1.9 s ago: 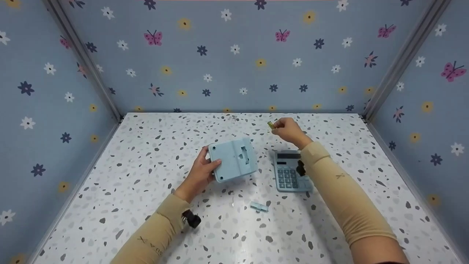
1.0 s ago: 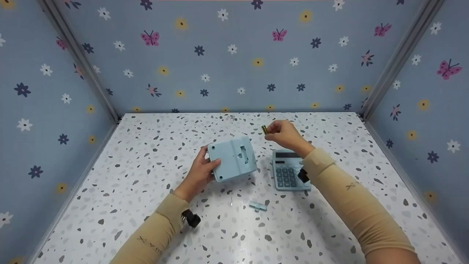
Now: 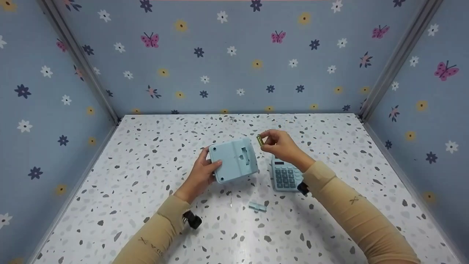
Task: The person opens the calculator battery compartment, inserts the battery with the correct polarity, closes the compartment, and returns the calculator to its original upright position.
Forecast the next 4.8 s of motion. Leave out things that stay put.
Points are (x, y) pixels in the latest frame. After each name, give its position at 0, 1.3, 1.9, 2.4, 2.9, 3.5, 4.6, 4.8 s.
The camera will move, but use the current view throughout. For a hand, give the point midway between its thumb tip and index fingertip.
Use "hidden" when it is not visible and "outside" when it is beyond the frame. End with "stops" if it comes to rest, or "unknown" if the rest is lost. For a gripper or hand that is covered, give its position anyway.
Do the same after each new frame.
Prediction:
green and yellow battery: (260, 141) (257, 152) (253, 154) (252, 157) (252, 159) stops
right hand: (255, 140) (251, 148) (248, 148) (248, 149) (248, 151) (247, 151) (249, 146) (250, 145)

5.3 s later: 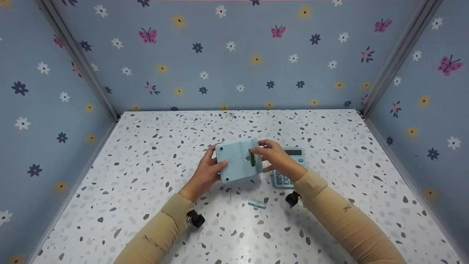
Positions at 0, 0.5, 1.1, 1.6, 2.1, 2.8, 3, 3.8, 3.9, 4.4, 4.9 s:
green and yellow battery: (253, 158) (253, 159) (252, 161) (250, 159) (250, 159) (248, 156) (247, 156) stops
left hand: (221, 149) (222, 149) (222, 150) (219, 149) (219, 148) (216, 147) stops
right hand: (248, 142) (247, 144) (247, 147) (245, 146) (248, 145) (253, 149) (254, 153) (253, 174) (253, 176) (250, 189) (249, 197)

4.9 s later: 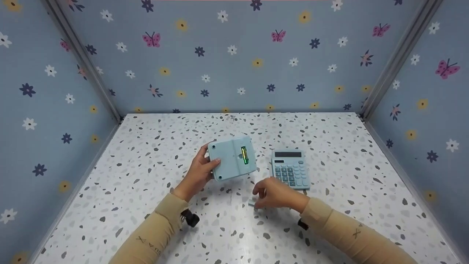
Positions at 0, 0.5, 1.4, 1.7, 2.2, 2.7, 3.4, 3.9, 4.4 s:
light blue battery cover: (256, 205) (256, 205) (255, 205) (256, 204) (256, 194) (258, 182) (255, 171) (255, 164) (254, 159)
right hand: (249, 198) (250, 203) (251, 205) (252, 203) (249, 193) (249, 181) (247, 169) (247, 162) (247, 157)

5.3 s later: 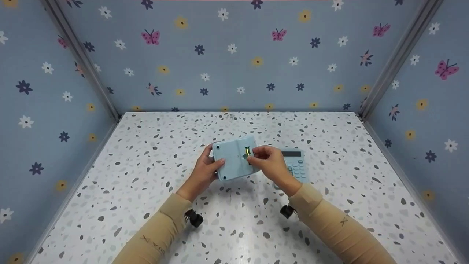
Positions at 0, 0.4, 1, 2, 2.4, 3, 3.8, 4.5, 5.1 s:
left hand: (218, 147) (218, 147) (218, 147) (219, 148) (219, 147) (218, 148) (219, 148) (222, 150) (229, 157)
right hand: (244, 153) (244, 152) (243, 152) (243, 154) (246, 151) (248, 147) (246, 150) (248, 147) (252, 145)

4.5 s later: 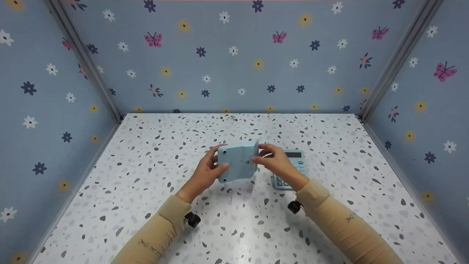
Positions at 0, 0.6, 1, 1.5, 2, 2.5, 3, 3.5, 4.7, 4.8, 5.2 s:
light blue calculator: (238, 162) (240, 163) (244, 162) (244, 161) (244, 161) (247, 162) (250, 162) (247, 164) (240, 162) stops
left hand: (223, 150) (230, 158) (235, 166) (239, 173) (243, 175) (241, 174) (225, 156) (222, 151) stops
right hand: (249, 148) (253, 145) (254, 146) (255, 145) (254, 147) (257, 144) (259, 142) (257, 142) (252, 143) stops

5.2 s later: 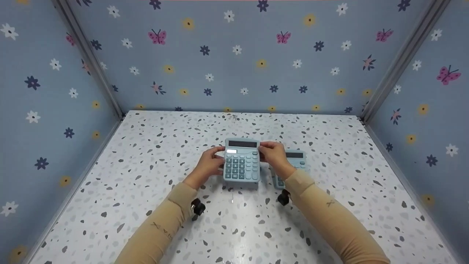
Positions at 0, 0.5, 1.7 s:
left hand: (221, 150) (219, 153) (216, 160)
right hand: (253, 143) (251, 146) (249, 153)

